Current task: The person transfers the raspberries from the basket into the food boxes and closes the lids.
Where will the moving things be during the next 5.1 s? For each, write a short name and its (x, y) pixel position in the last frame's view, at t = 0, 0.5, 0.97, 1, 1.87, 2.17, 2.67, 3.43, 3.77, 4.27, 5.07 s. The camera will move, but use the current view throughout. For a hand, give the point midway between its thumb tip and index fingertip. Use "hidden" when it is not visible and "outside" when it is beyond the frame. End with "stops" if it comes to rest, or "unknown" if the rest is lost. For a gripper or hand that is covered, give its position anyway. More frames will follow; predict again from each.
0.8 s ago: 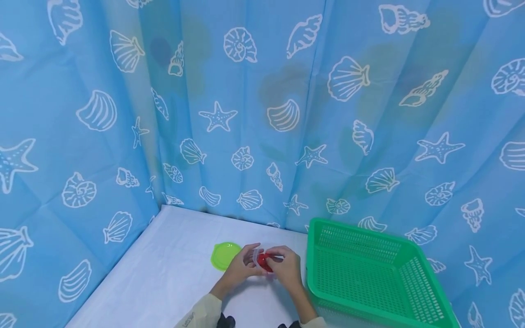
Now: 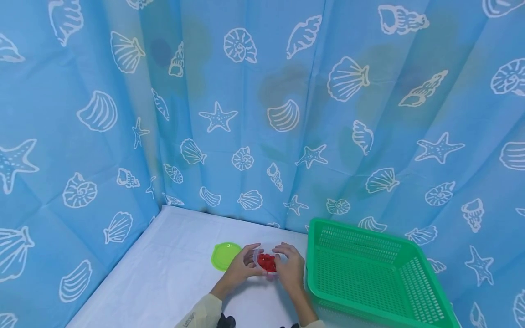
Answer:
clear plastic food box with raspberries: (265, 262) (261, 264) (255, 267) (255, 267) (256, 266) (249, 269) (249, 275) stops
lime green plastic lid: (226, 256) (226, 256) (226, 256) (226, 256) (237, 252) (245, 248) (247, 248) (253, 249) (256, 243) (256, 240) (248, 264)
left hand: (267, 251) (261, 254) (252, 249) (251, 248) (237, 252) (240, 248) (235, 234) (240, 224) (242, 223) (247, 232) (241, 249)
right hand: (277, 248) (277, 249) (270, 250) (270, 249) (270, 250) (265, 254) (272, 242) (275, 239) (276, 232) (276, 235) (270, 256)

